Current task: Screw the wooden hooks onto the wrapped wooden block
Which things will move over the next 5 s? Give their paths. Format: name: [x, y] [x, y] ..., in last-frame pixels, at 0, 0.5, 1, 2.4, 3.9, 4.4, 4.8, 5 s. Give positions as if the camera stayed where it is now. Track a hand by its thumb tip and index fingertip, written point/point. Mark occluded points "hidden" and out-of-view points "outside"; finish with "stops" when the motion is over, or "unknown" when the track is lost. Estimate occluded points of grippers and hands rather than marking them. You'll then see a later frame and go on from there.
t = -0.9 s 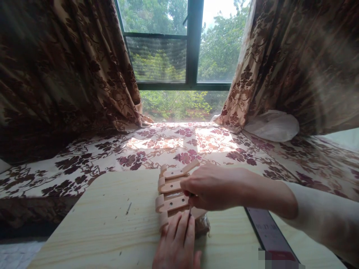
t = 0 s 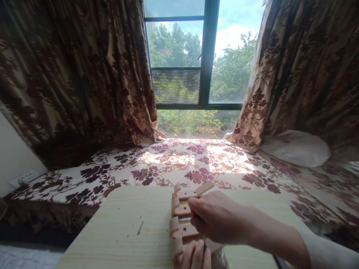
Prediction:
small black-handled screwdriver: [201, 220] [205, 222] [208, 224] [226, 236] [223, 230] [213, 234] [209, 239] [208, 236]
right hand: [200, 219]/[201, 221] [208, 225]/[208, 227] [212, 226]/[209, 228] [231, 237]/[230, 243] [228, 231]/[229, 234] [218, 233]/[225, 238] [217, 233]/[222, 240] [211, 232]/[213, 234]

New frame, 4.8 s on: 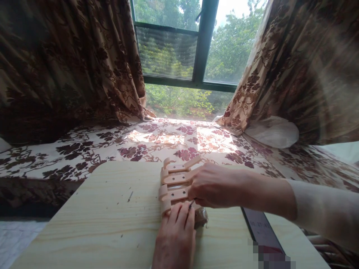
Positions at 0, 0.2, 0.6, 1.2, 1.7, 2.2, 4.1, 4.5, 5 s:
right hand: [200, 196]/[203, 201] [195, 196]/[197, 197] [196, 190]/[192, 193] [195, 193]/[194, 195] [194, 191]/[196, 196] [198, 192]/[199, 196] [197, 190]/[199, 192] [198, 188]/[200, 194] [197, 190]/[199, 196]

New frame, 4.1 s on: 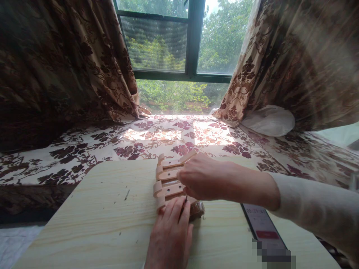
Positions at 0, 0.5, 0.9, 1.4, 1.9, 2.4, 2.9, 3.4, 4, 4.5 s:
right hand: [190, 184]/[192, 187] [191, 183]/[194, 188] [190, 185]/[192, 190] [189, 184]/[193, 190] [190, 183]/[195, 189] [188, 180]/[194, 187] [187, 182]/[191, 190] [186, 183]/[191, 188] [181, 183]/[187, 184] [182, 184]/[189, 183]

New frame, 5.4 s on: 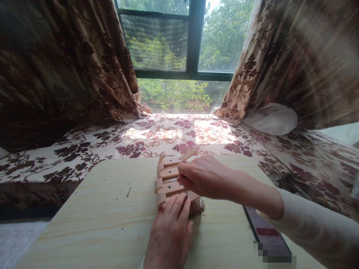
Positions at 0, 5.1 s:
small black-handled screwdriver: [187, 191] [184, 161]
right hand: [182, 178]/[189, 180] [180, 161]/[181, 165]

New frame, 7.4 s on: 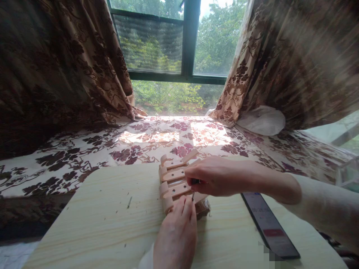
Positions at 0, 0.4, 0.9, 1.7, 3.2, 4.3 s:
small black-handled screwdriver: [195, 182] [196, 183] [194, 183] [194, 189] [195, 187] hidden

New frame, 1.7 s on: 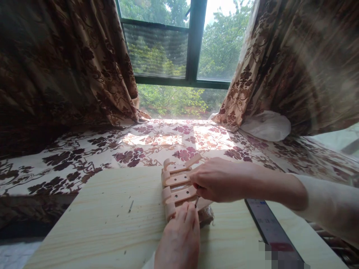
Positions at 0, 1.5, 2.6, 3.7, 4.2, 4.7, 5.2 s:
left hand: [190, 231]/[196, 209] [188, 232]/[199, 213] [192, 232]/[198, 212] [193, 234]/[199, 217] [191, 234]/[200, 219] [193, 235]/[199, 216] [192, 237]/[199, 219]

